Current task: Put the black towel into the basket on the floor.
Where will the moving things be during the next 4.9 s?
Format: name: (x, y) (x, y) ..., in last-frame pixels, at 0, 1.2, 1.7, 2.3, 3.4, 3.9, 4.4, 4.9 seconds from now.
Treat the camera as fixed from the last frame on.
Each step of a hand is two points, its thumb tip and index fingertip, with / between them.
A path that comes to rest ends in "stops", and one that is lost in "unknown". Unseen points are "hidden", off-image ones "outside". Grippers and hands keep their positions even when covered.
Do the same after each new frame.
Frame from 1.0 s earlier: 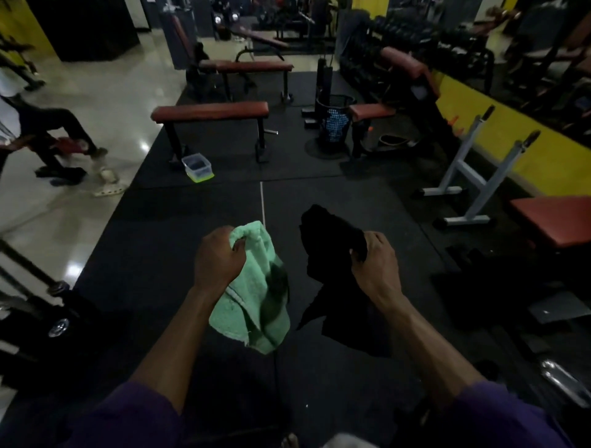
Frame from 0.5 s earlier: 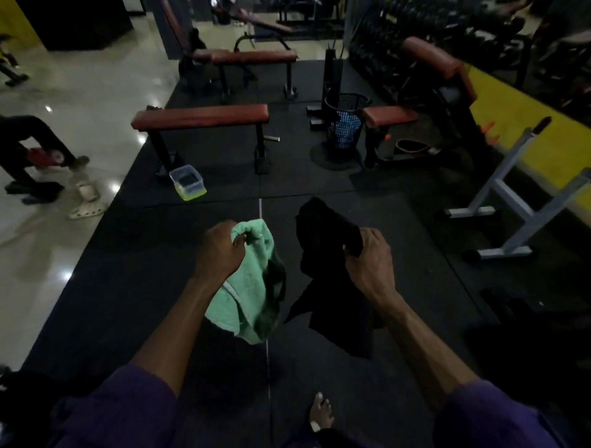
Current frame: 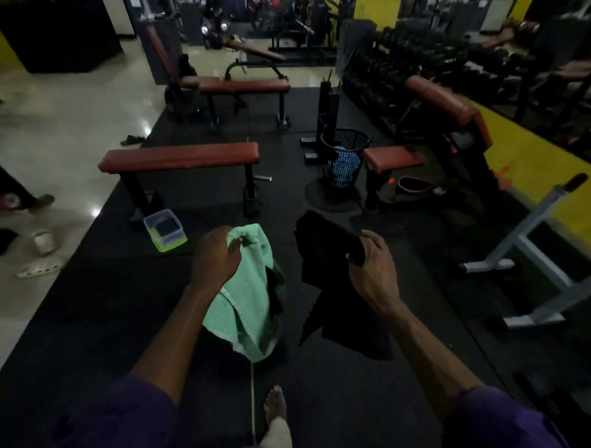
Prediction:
green towel: (248, 292) (291, 156) (317, 125) (346, 122) (334, 151) stops
black towel: (338, 286) (343, 168) (355, 159) (360, 151) (350, 146) (337, 173) (337, 173) (339, 157)
left hand: (235, 241)/(235, 238) (295, 86)/(297, 86) (319, 63)/(320, 65) (343, 63)/(344, 64) (342, 83)/(342, 86) (343, 120)/(350, 118) (342, 152)/(348, 151) (349, 139)/(350, 143)
right hand: (353, 257)/(355, 247) (348, 113)/(350, 112) (354, 104)/(356, 101) (359, 95)/(359, 95) (350, 96)/(357, 98) (341, 128)/(352, 124) (337, 155)/(348, 151) (346, 137)/(355, 143)

